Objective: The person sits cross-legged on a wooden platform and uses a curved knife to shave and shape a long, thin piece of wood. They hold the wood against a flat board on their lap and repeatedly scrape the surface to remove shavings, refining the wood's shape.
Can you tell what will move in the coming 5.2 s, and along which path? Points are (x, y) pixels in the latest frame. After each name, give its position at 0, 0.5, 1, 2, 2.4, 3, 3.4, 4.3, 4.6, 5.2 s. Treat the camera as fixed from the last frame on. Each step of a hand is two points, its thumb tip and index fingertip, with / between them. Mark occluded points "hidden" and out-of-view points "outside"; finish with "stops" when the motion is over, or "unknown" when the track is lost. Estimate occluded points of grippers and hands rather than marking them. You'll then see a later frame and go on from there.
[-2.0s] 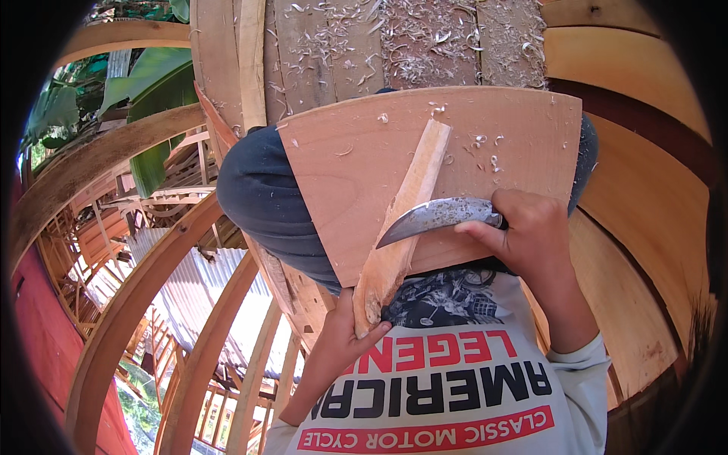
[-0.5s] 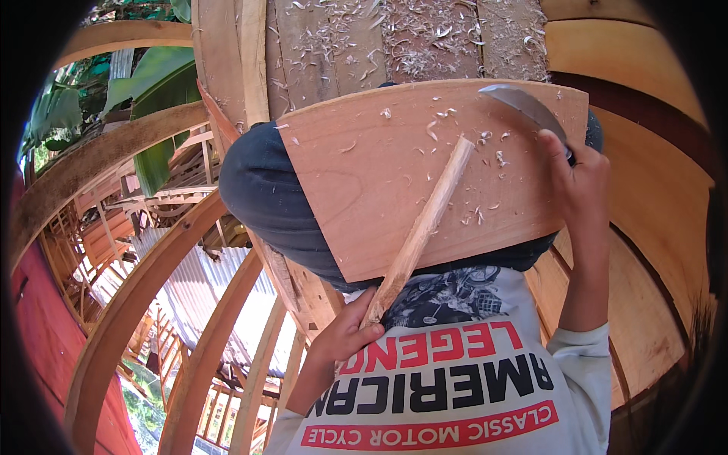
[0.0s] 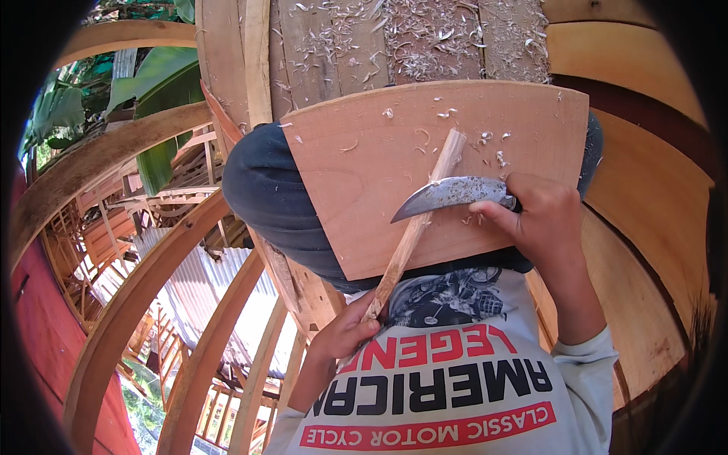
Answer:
curved knife: (472, 191) (557, 91) (471, 187) (474, 219) (496, 185) (491, 216) (515, 181) (501, 211) (603, 150) (576, 150)
long knotted piece of wood: (409, 239) (414, 244) (407, 242) (419, 248) (420, 242) (425, 251) (431, 249) (432, 248) (440, 249) (431, 249)
left hand: (376, 323)/(389, 304) (371, 323)/(392, 301) (365, 316)/(387, 311) (387, 326)/(392, 294) (397, 325)/(389, 289) (397, 329)/(388, 291) (400, 326)/(386, 298) (401, 322)/(382, 294) (403, 323)/(380, 295) (410, 323)/(377, 297)
right hand: (472, 207)/(515, 201) (541, 120)/(556, 130) (472, 203)/(513, 197) (487, 229)/(522, 225) (496, 199)/(535, 195) (502, 228)/(535, 226) (515, 196)/(551, 199) (518, 206)/(546, 210) (597, 163)/(598, 186) (580, 164)/(579, 192)

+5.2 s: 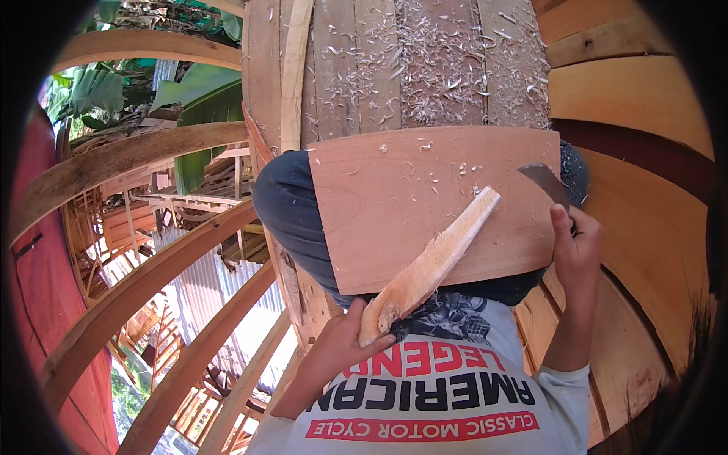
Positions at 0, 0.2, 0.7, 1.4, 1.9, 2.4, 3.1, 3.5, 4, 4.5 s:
curved knife: (555, 190) (520, 201) (556, 236) (587, 219) (600, 187) (572, 173) (572, 157) (573, 180) (570, 163) (538, 184)
long knotted piece of wood: (421, 275) (378, 265) (552, 203) (549, 204) (556, 165) (564, 110) (554, 125) (556, 126) (569, 95) (569, 104)
left hand: (392, 338)/(368, 312) (372, 329)/(322, 299) (517, 270)/(472, 216) (405, 295)/(385, 233) (434, 292)/(404, 238) (485, 294)/(479, 201) (496, 248)/(513, 224) (489, 266)/(492, 252) (491, 259)/(482, 255) (481, 259)/(479, 227)
right hand: (555, 202)/(560, 230) (518, 212)/(517, 238) (614, 207)/(555, 159) (642, 167)/(602, 139) (641, 142)/(607, 121) (564, 183)/(531, 162) (537, 164)/(531, 159) (534, 176)/(532, 168) (561, 187)/(523, 173) (528, 197)/(535, 202)

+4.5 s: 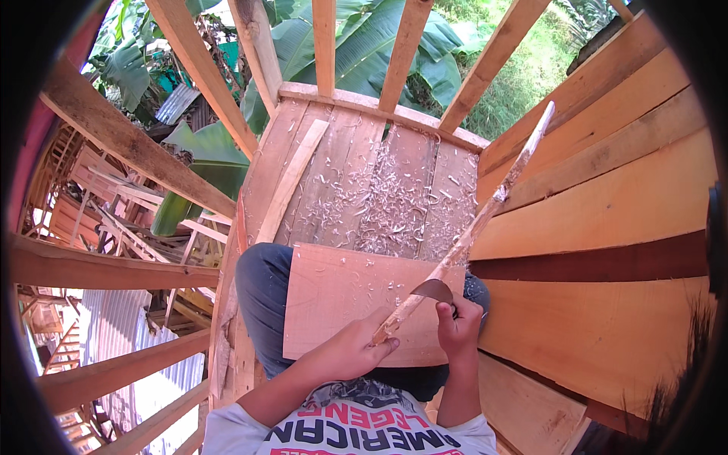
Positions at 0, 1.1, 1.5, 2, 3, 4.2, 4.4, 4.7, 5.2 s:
curved knife: (441, 293) (466, 302) (495, 297) (523, 297) (403, 327) (364, 348) (357, 358) (369, 358) (379, 353)
long knotted piece of wood: (466, 239) (306, 235) (325, 265) (354, 308) (372, 298) (350, 338) (347, 344) (352, 347) (352, 348)
left hand: (396, 340)/(396, 322) (421, 311)/(414, 272) (415, 355)/(413, 324) (321, 323)/(328, 283) (360, 337)/(347, 343) (332, 384)/(319, 398) (328, 384)/(324, 387) (332, 386)/(329, 377) (334, 387)/(328, 382)
right hand: (432, 300)/(440, 308) (439, 317)/(431, 312) (461, 314)/(457, 309) (497, 320)/(489, 309) (405, 334)/(419, 338) (367, 353)/(394, 360) (357, 365)/(387, 369) (367, 366)/(399, 365) (380, 358)/(411, 358)

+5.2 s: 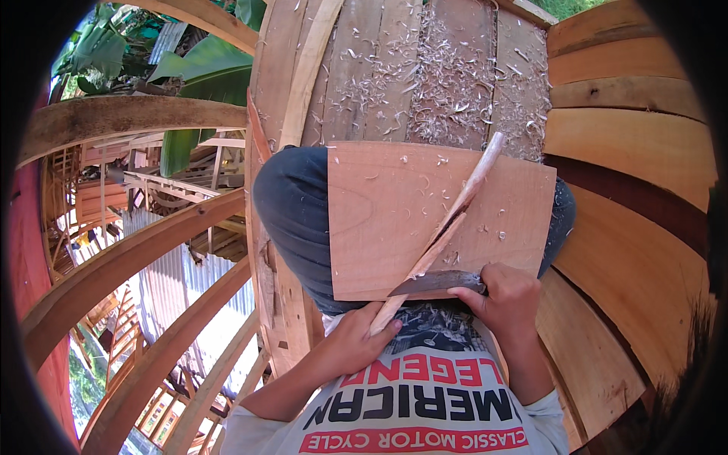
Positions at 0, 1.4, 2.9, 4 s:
curved knife: (453, 280) (442, 301) (436, 297) (494, 235)
left hand: (398, 324)/(390, 312) (401, 329)/(385, 307) (398, 328)/(396, 315) (391, 328)/(384, 335)
right hand: (455, 287)/(491, 286) (440, 314)/(476, 312) (435, 310)/(469, 307) (492, 252)/(517, 263)

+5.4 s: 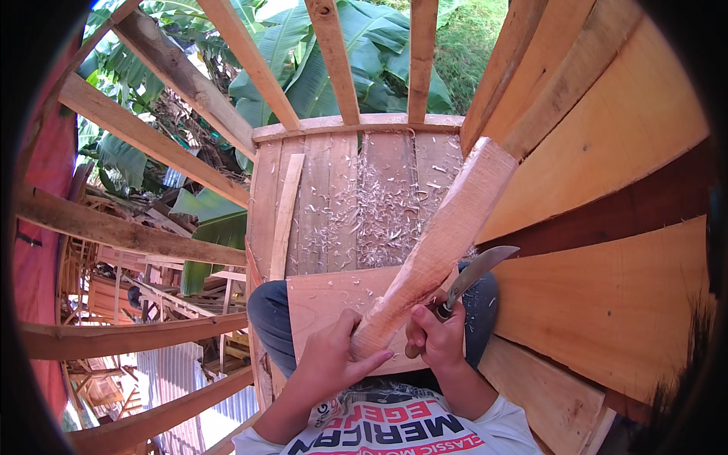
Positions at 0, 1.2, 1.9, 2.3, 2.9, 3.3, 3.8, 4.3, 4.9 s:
long knotted piece of wood: (430, 259) (423, 292) (425, 297) (429, 297) (421, 302) (426, 303) (429, 308) (440, 302) (437, 303)
left hand: (388, 352)/(359, 326) (371, 321)/(373, 326) (378, 329)/(380, 323) (380, 331)/(379, 321) (383, 327)/(384, 327) (382, 335)/(385, 334) (385, 339)/(388, 336) (390, 340)/(384, 336) (373, 348)/(370, 345)
right hand: (413, 307)/(421, 305) (441, 296)/(438, 292) (443, 294)/(434, 286) (449, 290)/(440, 285) (445, 293)/(438, 286) (446, 298)/(438, 292) (452, 302)/(443, 297) (457, 299)/(448, 292) (451, 303)/(444, 298)

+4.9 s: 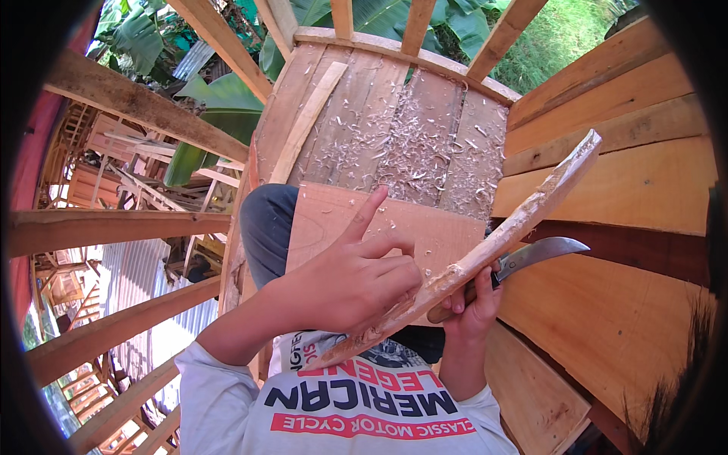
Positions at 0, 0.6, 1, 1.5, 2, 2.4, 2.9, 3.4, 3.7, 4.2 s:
curved knife: (514, 262) (520, 260) (521, 245) (542, 249) (548, 239) (532, 225) (393, 281) (382, 277) (383, 275) (395, 273)
long knotted piece of wood: (473, 263) (477, 258) (473, 252) (487, 252) (490, 234) (489, 214) (415, 213) (401, 232) (395, 239) (398, 240)
left hand: (399, 292)/(398, 288) (382, 239)/(378, 221) (367, 366)/(395, 339) (383, 335)/(395, 311) (365, 325)/(369, 325) (344, 309)/(336, 304) (323, 323)/(319, 319) (315, 317)/(328, 337) (314, 321)/(327, 344) (317, 320)/(329, 345)
right hand: (489, 267)/(480, 259) (508, 259)/(493, 249) (515, 243)/(495, 234) (542, 241)/(523, 233) (538, 226)/(530, 228) (506, 222)/(492, 220) (391, 291)/(406, 300) (382, 288)/(406, 297) (381, 285)/(411, 291) (394, 278)/(424, 286)

